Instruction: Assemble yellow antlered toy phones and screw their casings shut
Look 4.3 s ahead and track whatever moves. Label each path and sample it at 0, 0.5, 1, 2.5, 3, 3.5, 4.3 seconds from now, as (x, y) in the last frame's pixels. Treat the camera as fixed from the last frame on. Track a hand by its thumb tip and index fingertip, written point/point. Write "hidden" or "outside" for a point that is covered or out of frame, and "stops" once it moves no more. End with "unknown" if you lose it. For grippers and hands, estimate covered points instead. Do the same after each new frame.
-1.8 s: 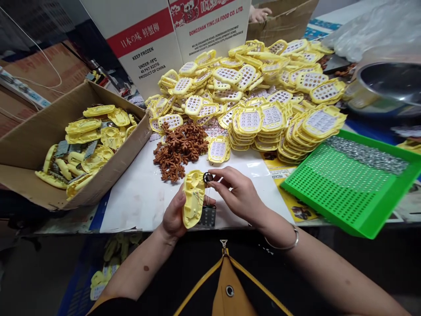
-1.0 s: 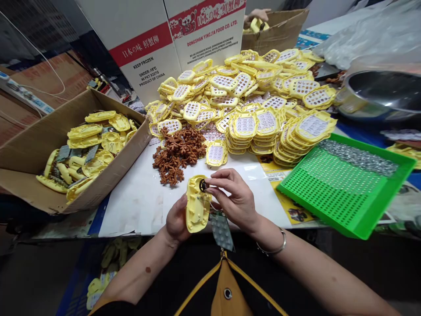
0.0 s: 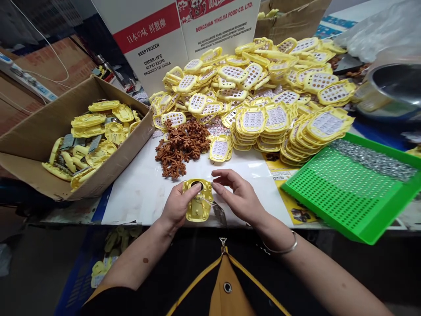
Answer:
yellow toy phone back casing: (197, 201) (193, 196) (193, 199) (201, 203) (207, 206) (206, 204) (208, 207)
green circuit board with wired speaker: (219, 213) (212, 196) (218, 198) (207, 172) (199, 180) (216, 181) (216, 180)
left hand: (202, 184)/(203, 185) (193, 176)/(195, 178) (194, 180)/(193, 181) (206, 198)/(205, 185) (211, 188)/(210, 184) (210, 193)/(210, 185) (210, 196)/(213, 188)
right hand: (211, 186)/(211, 173) (209, 200)/(208, 177) (223, 205)/(216, 191) (216, 179)/(204, 171) (211, 187)/(197, 182) (224, 186)/(215, 177) (217, 181)/(216, 177)

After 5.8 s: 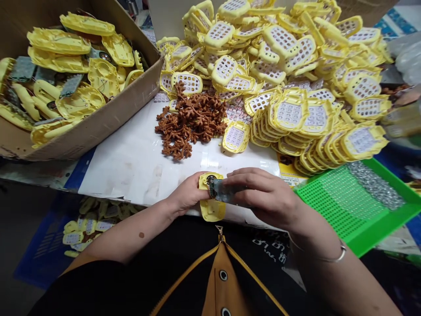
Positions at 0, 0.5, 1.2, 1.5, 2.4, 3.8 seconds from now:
yellow toy phone back casing: (212, 197) (211, 197) (209, 196) (209, 195) (204, 189) (203, 191)
green circuit board with wired speaker: (224, 190) (226, 173) (223, 177) (215, 185) (204, 188) (204, 191)
left hand: (220, 197)/(218, 178) (219, 184)/(217, 179) (214, 182)/(215, 178) (213, 180)/(216, 176) (206, 179)/(208, 172) (203, 182)/(208, 173)
right hand: (242, 192)/(231, 203) (234, 174)/(230, 173) (224, 179)/(216, 174) (226, 186)/(214, 181) (213, 197)/(203, 188) (211, 202)/(200, 188)

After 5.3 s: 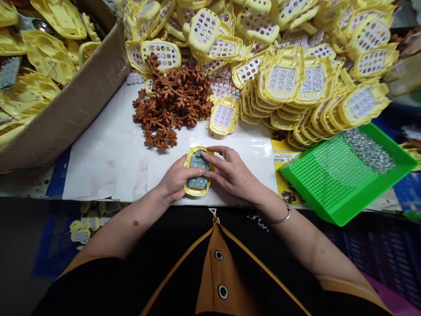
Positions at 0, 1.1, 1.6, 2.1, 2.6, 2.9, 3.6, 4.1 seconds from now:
yellow toy phone back casing: (197, 172) (287, 180) (328, 185) (331, 184) (336, 185) (334, 185) (334, 184) (329, 184)
green circuit board with wired speaker: (198, 172) (286, 179) (328, 186) (330, 184) (335, 185) (334, 185) (333, 185) (328, 185)
left hand: (209, 170)/(204, 156) (310, 187)/(296, 167) (357, 195)/(335, 176) (361, 192)/(335, 174) (369, 194)/(341, 175) (366, 195)/(344, 177) (368, 194)/(343, 176) (361, 194)/(342, 176)
right hand: (207, 173)/(200, 154) outside outside outside outside unknown

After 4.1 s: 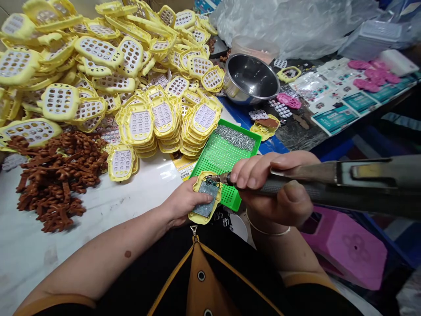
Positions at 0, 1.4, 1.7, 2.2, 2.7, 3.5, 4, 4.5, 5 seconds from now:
yellow toy phone back casing: (205, 198) (205, 196) (206, 197) (195, 181) (195, 181) (196, 180) (170, 198) (91, 242) (71, 252)
green circuit board with wired speaker: (205, 199) (205, 197) (206, 198) (196, 182) (196, 182) (196, 181) (170, 199) (91, 243) (71, 254)
grey electric screwdriver: hidden (340, 173) (327, 167) hidden hidden (329, 251) hidden (196, 239) (196, 239)
left hand: (219, 200)/(214, 185) (219, 198)/(214, 184) (219, 199)/(215, 184) (208, 180)/(202, 168) (207, 182)/(201, 169) (206, 181)/(201, 167) (180, 201)/(178, 183) (95, 241)/(100, 220) (73, 251)/(86, 230)
right hand: (288, 188)/(280, 171) (258, 168)/(260, 160) (253, 165)/(255, 157) (329, 245)/(318, 224) (279, 247)/(276, 226) (247, 240)/(239, 223) (296, 241)/(294, 210) unknown

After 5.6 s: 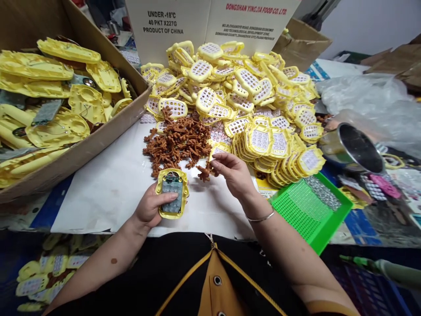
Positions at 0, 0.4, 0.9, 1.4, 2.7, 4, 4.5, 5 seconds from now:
yellow toy phone back casing: (172, 194) (181, 191) (194, 198) (198, 205) (200, 213) (197, 209) (205, 205) (196, 188)
green circuit board with wired speaker: (172, 196) (180, 194) (193, 200) (198, 206) (200, 214) (196, 210) (205, 205) (199, 187)
brown plastic antler: (204, 173) (208, 177) (218, 183) (211, 176) hidden (201, 172) (208, 168) (211, 166)
brown plastic antler: (212, 167) (214, 172) (216, 178) (217, 186) (214, 186) (219, 182) (226, 180) (226, 175)
yellow front casing with keypad: (259, 140) (259, 140) (259, 140) (259, 140) (259, 140) (214, 195) (218, 199) (209, 191)
left hand: (180, 195)/(182, 182) (192, 197)/(192, 180) (203, 202)/(201, 189) (208, 208)/(206, 195) (210, 219)/(209, 207) (204, 213)/(208, 201) (212, 205)/(216, 191) (200, 172)/(202, 162)
right hand: (211, 162)/(211, 160) (209, 171)/(209, 172) (216, 186)/(215, 183) (219, 187)/(217, 180) (210, 188)/(210, 185) (242, 214)/(230, 186) (246, 214)/(216, 189) (220, 205)/(211, 186)

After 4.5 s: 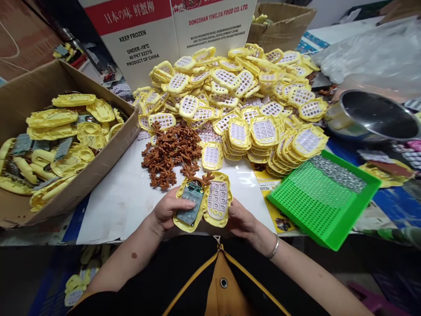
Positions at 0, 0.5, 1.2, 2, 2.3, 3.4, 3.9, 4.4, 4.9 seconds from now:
yellow toy phone back casing: (190, 205) (184, 191) (205, 187) (205, 203) (205, 203) (211, 215) (206, 213) (213, 209) (215, 207)
green circuit board with wired speaker: (189, 205) (186, 190) hidden hidden hidden hidden hidden hidden hidden
brown plastic antler: (189, 171) (193, 169) (198, 166) (190, 181) (191, 188) (196, 195) (192, 196) (204, 194) (212, 197)
brown plastic antler: (207, 179) (210, 175) (212, 169) (206, 183) (204, 194) (210, 196) (208, 193) (223, 194) (230, 198)
yellow front casing with keypad: (218, 199) (208, 192) (211, 190) (211, 205) (213, 204) (218, 217) (210, 211) (214, 203) (216, 204)
left hand: (194, 205)/(203, 191) (183, 176)/(189, 166) (209, 186)/(207, 168) (207, 196)/(204, 187) (209, 205)/(211, 185) (219, 213)/(217, 202) (211, 204)/(210, 193) (213, 208)/(212, 198) (214, 214)/(216, 197)
right hand: (228, 209)/(206, 189) (206, 204)/(202, 187) (200, 210)/(200, 186) (204, 203)/(203, 203) (205, 208)/(201, 199) (214, 192)/(210, 194) (212, 204)/(209, 206) (220, 205)/(214, 197) (215, 207)/(217, 190)

